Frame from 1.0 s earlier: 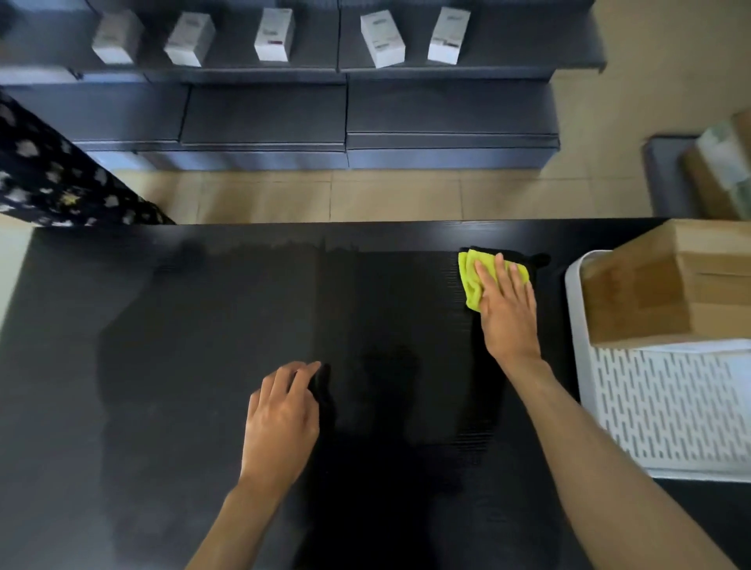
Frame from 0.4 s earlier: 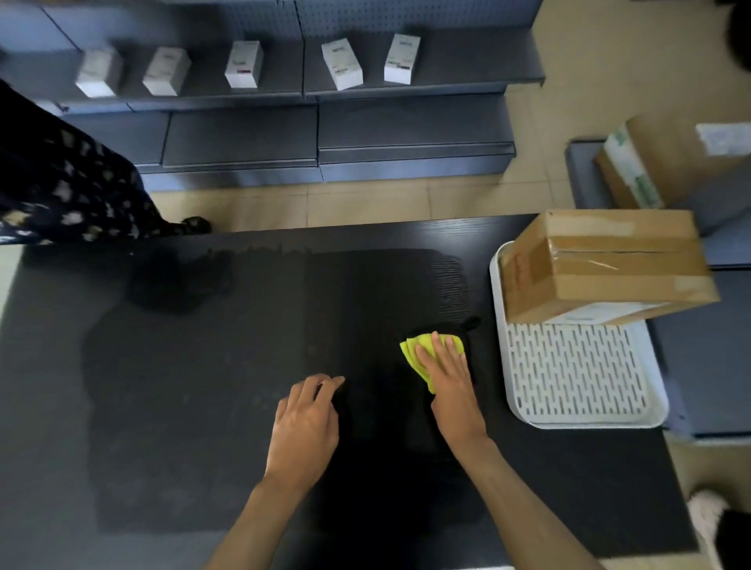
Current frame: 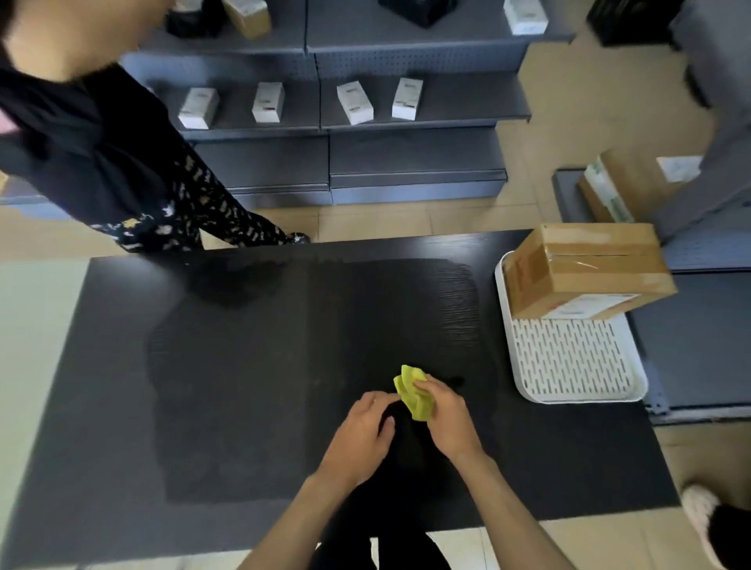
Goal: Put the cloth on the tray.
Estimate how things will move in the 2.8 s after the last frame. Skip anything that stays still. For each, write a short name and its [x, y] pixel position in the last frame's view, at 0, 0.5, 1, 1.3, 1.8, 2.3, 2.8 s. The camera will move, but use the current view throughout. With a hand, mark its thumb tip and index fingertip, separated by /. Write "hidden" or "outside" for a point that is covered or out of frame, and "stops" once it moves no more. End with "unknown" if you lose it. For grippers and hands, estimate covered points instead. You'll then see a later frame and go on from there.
yellow-green cloth with black trim: [414, 391] [364, 432] [352, 459] [391, 447] [511, 408] [572, 378] [576, 367]
left hand: [390, 420]/[401, 395] [354, 423]/[358, 406] [357, 435]/[364, 421] [375, 429]/[391, 414] [480, 386]/[501, 374] [551, 379]/[556, 353] [553, 368]/[544, 352]
right hand: [426, 409]/[415, 382] [380, 450]/[363, 417] [383, 453]/[385, 428] [414, 442]/[409, 413] [537, 411]/[537, 388] [600, 387]/[586, 363] [606, 383]/[592, 369]

